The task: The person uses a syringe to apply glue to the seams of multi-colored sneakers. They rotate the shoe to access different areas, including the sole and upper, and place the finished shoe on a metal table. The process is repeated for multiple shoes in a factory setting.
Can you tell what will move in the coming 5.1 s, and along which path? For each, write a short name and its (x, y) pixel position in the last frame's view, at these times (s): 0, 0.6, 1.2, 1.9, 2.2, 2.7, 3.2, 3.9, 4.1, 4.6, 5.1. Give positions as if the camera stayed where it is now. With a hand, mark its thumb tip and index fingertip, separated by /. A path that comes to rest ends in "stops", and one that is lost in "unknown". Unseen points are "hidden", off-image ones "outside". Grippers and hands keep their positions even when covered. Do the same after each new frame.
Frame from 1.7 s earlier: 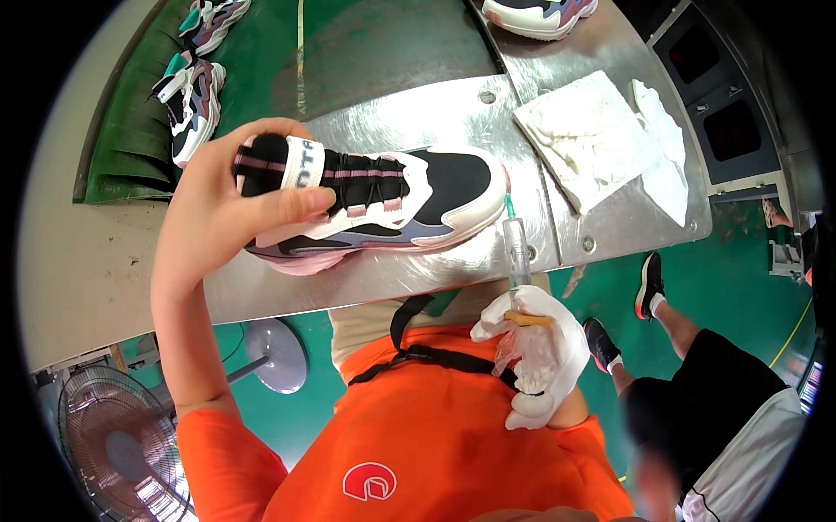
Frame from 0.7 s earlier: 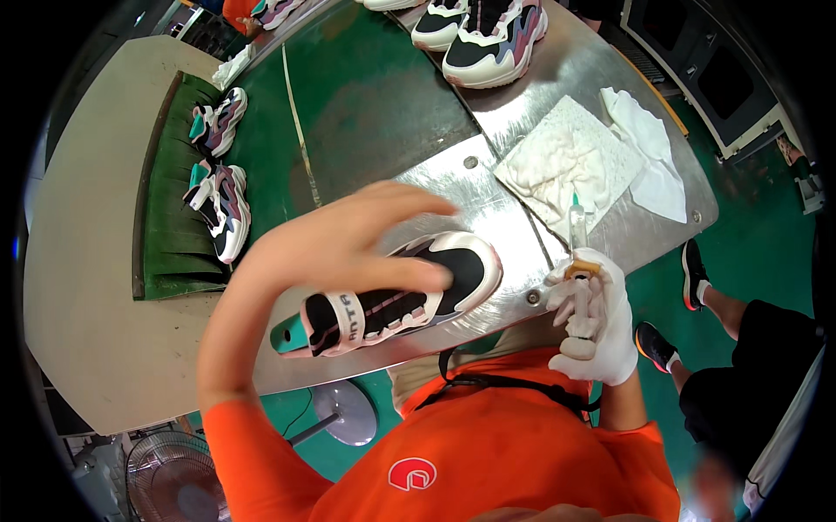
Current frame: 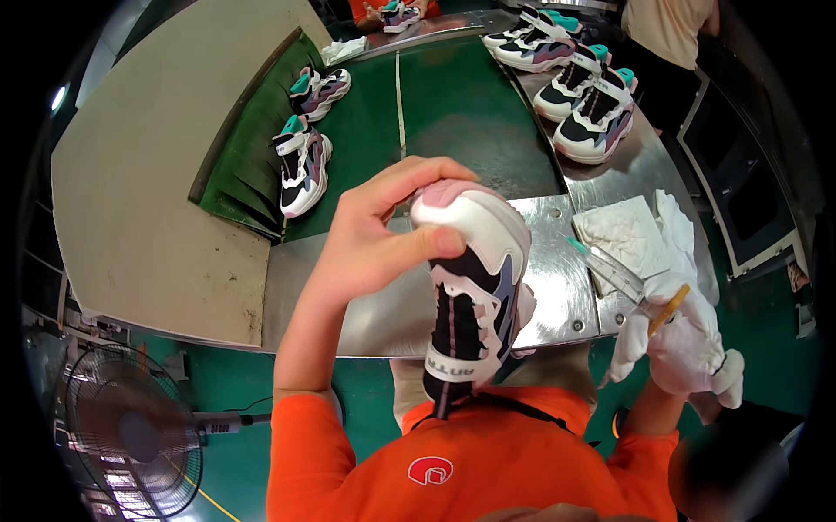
glue syringe with green tip: (614, 271) (518, 202) (477, 210) (487, 242) (503, 261) (533, 287) (552, 287) (554, 280) (548, 283) (536, 287) (535, 284)
multi-colored sneaker: (473, 287) (452, 268) (433, 268) (440, 285) (437, 286) (439, 285) (431, 295) (393, 292) (386, 287) (391, 315) (408, 314)
left hand: (466, 246)/(457, 179) (457, 215)/(459, 169) (378, 191)/(390, 168) (362, 204)/(379, 193) (359, 205)/(376, 190) (361, 202)/(379, 194) (353, 201)/(372, 208) (341, 207)/(362, 222) (343, 216)/(353, 221) (346, 325)/(348, 322) (362, 344)/(377, 347)
right hand: (699, 348)/(636, 289) (641, 236)/(560, 203) (573, 225)/(529, 219) (543, 248)/(508, 249) (571, 265)/(528, 263) (608, 299)/(558, 289) (629, 314)/(577, 295) (639, 343)/(569, 300) (634, 358)/(561, 299) (603, 383)/(549, 299) (593, 385)/(544, 300)

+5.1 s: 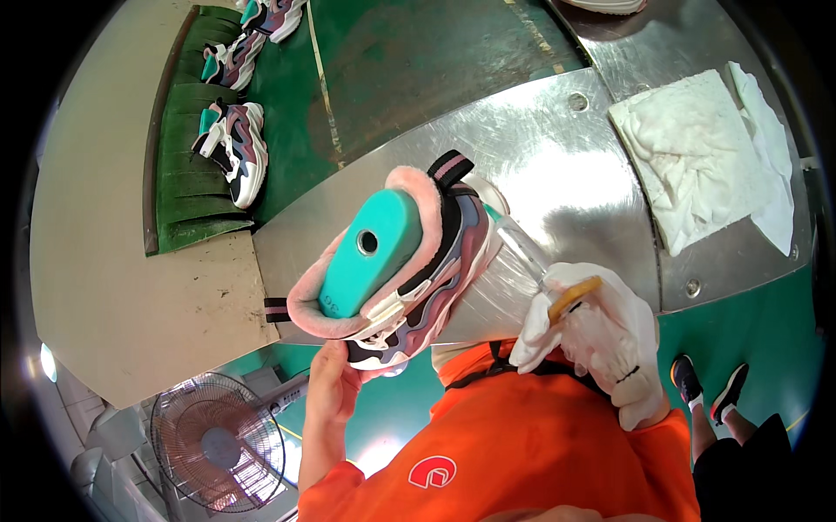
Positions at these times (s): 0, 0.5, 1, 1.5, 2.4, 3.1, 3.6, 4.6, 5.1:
glue syringe with green tip: (524, 248) (524, 267) (506, 306) (542, 303) (709, 226) (685, 184) (684, 182) (675, 191) (681, 174)
multi-colored sneaker: (398, 268) (406, 270) (428, 274) (421, 303) (300, 61) (325, 16) (351, 14) (294, 68) (249, 106)
multi-colored sneaker: (604, 5) (604, 5) (604, 5) (604, 5) (604, 5) (519, 66) (215, 234) (215, 234) (314, 156)
left hand: (334, 338)/(365, 321) (369, 369)/(402, 353) (399, 382)/(419, 357) (421, 356)/(362, 288) outside (531, 67)/outside (361, 1)/(341, 12) (278, 75)/(286, 53) (399, 64)/(354, 8)
right hand: (600, 426)/(544, 271) (566, 341)/(536, 280) (542, 426)/(525, 314) (562, 440)/(559, 312) (583, 298)/(649, 236) (578, 263)/(653, 187) (573, 263)/(649, 191) (568, 272)/(649, 193) (603, 264)/(660, 184)

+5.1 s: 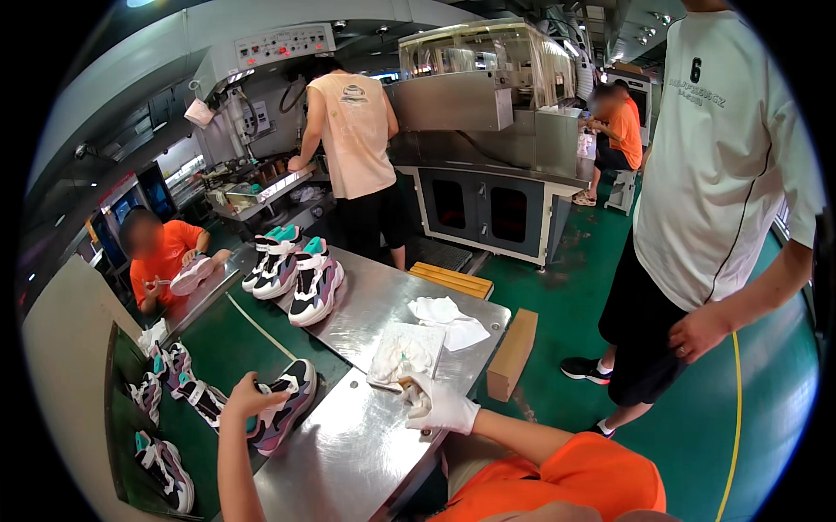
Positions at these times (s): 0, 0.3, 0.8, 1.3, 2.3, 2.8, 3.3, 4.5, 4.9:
glue syringe with green tip: (402, 371) (396, 372) (399, 383) (327, 439) (328, 446) (350, 433) (365, 419) (425, 407) (426, 408)
multi-colored sneaker: (283, 407) (281, 408) (310, 475) (340, 483) (363, 490) (361, 487) (357, 483) (365, 478) (363, 472)
left hand: (279, 400)/(245, 370) (276, 417)/(255, 388) (327, 511)/(322, 489) (347, 509)/(344, 498) (356, 518)/(354, 507) (357, 517)/(351, 507) (354, 517)/(352, 506) outside/(369, 508) outside/(367, 506)
right hand: (407, 425)/(403, 382) (407, 424)/(399, 382) (427, 423)/(405, 388) (380, 389)/(342, 416) (362, 387)/(342, 420) (391, 352)/(364, 390) (411, 351)/(381, 402) (501, 371)/(447, 403) (502, 386)/(443, 406)

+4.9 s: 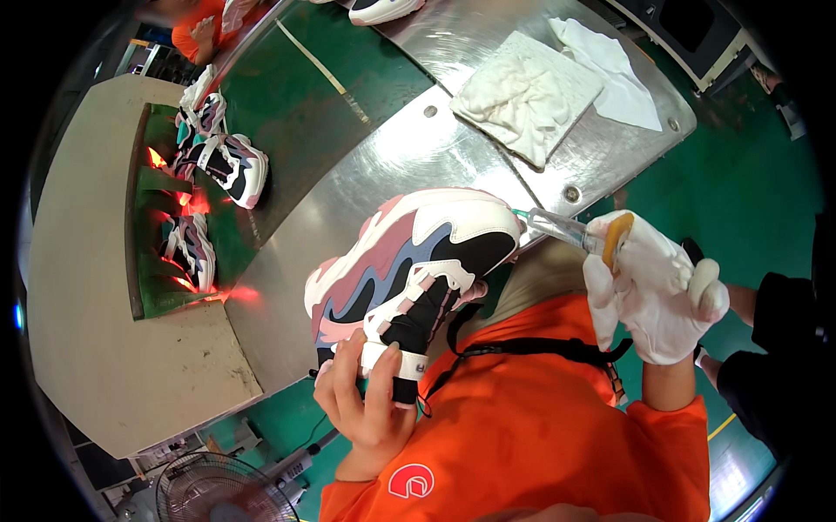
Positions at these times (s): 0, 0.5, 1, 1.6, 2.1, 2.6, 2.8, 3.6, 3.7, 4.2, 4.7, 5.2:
glue syringe with green tip: (564, 230) (525, 225) (507, 242) (520, 241) (507, 137) (200, 219) (201, 219) (257, 189) (253, 202) (308, 211) (345, 243) (389, 251)
multi-colored sneaker: (408, 281) (391, 243) (388, 223) (379, 235) (257, 303) (259, 290) (258, 292) (266, 281) (282, 277) (323, 271) (329, 280) (336, 276)
left hand: (397, 367)/(391, 350) (367, 319)/(332, 270) (346, 293)/(315, 220) (475, 198)/(476, 179) (203, 268)/(199, 202) (203, 251)/(205, 196) (205, 248)/(204, 193) (201, 249)/(206, 208) (202, 250)/(211, 212) (213, 249)/(231, 215) (216, 253)/(231, 221) (217, 250)/(235, 224)
right hand: (715, 310)/(593, 239) (592, 373)/(543, 249) (526, 377)/(500, 292) (536, 365)/(516, 288) (544, 225)/(517, 142) (182, 143)/(207, 195) (159, 158)/(215, 200) (286, 127)/(281, 149) (267, 145)/(273, 164) (347, 154)/(331, 177) (441, 166)/(378, 194) (528, 220)/(422, 220)

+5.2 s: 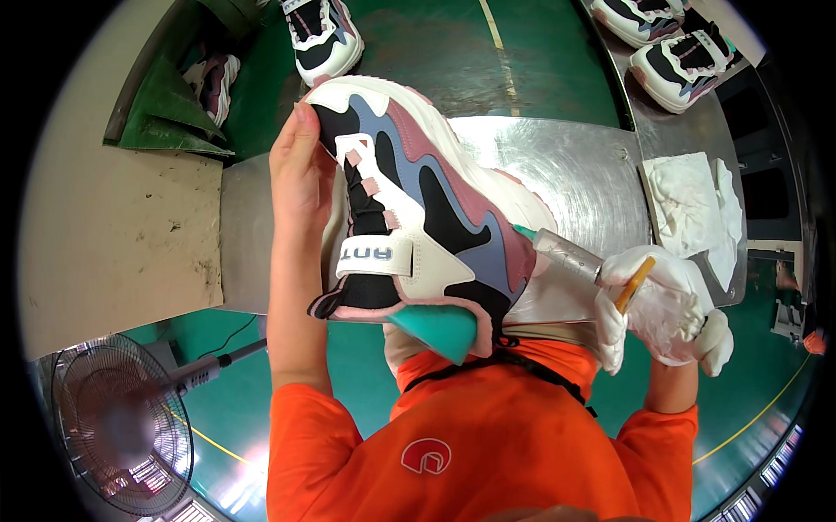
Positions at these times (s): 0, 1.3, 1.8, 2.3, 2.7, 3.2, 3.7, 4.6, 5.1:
glue syringe with green tip: (571, 256) (579, 234) (558, 238) (565, 236) (572, 237) (576, 259) (576, 289) (676, 252) (660, 252)
multi-colored sneaker: (421, 215) (357, 208) (354, 252) (365, 241) (374, 244) (418, 258) (443, 252) outside (331, 41)
multi-colored sneaker: (637, 17) (637, 17) (637, 17) (637, 17) (637, 17) (637, 17) (637, 17) (637, 17) (623, 7)
left hand: (300, 104)/(331, 88) (318, 183)/(320, 153) (294, 287)/(309, 275) (314, 304)/(339, 292) (344, 327)/(366, 316) (424, 380)/(432, 360) (423, 379)/(392, 324) outside outside/(657, 3)
right hand: (710, 325)/(609, 251) (650, 332)/(591, 265) (609, 391)/(582, 271) (605, 384)/(581, 269) (611, 370)/(569, 259) (597, 350)/(572, 278) (603, 428)/(579, 296) (583, 304)/(636, 256) (578, 302)/(628, 257)

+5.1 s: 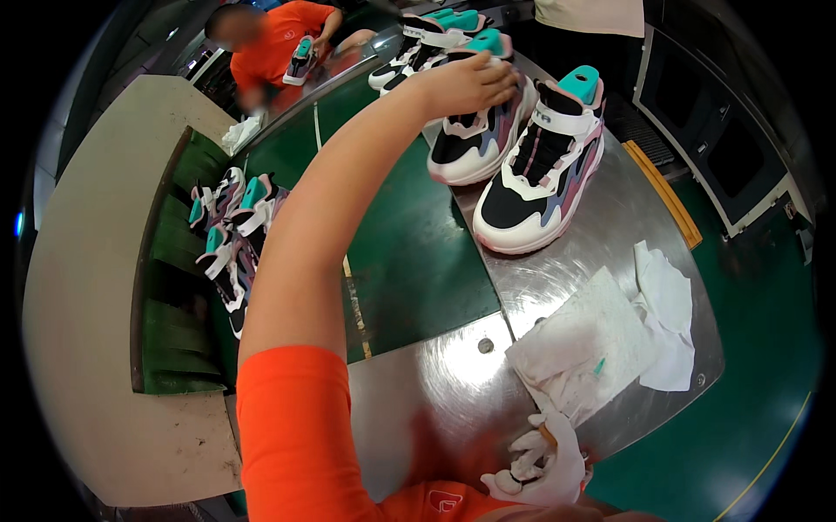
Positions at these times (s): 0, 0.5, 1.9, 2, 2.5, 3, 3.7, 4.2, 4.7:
glue syringe with green tip: (579, 395) (568, 398) (335, 451) (328, 453) (302, 469) (339, 475) (378, 479) (409, 473) (421, 484)
multi-colored sneaker: (478, 124) (275, 388) (333, 466) (336, 463) (338, 468) (344, 472) (352, 471) (349, 476) (368, 476)
left hand: (474, 90)/(512, 84) (263, 389)/(257, 377) (334, 513)/(329, 519) (334, 515)/(330, 520) (336, 513)/(334, 517) (334, 509)/(334, 513) (332, 512)/(330, 510) (323, 512)/(327, 504) (343, 521)/(341, 513)
right hand: (489, 471)/(536, 419) (504, 477)/(551, 399) outside/(350, 449) outside/(345, 449) outside/(313, 471) outside/(365, 467) outside/(415, 455) outside/(458, 445) outside/(456, 484)

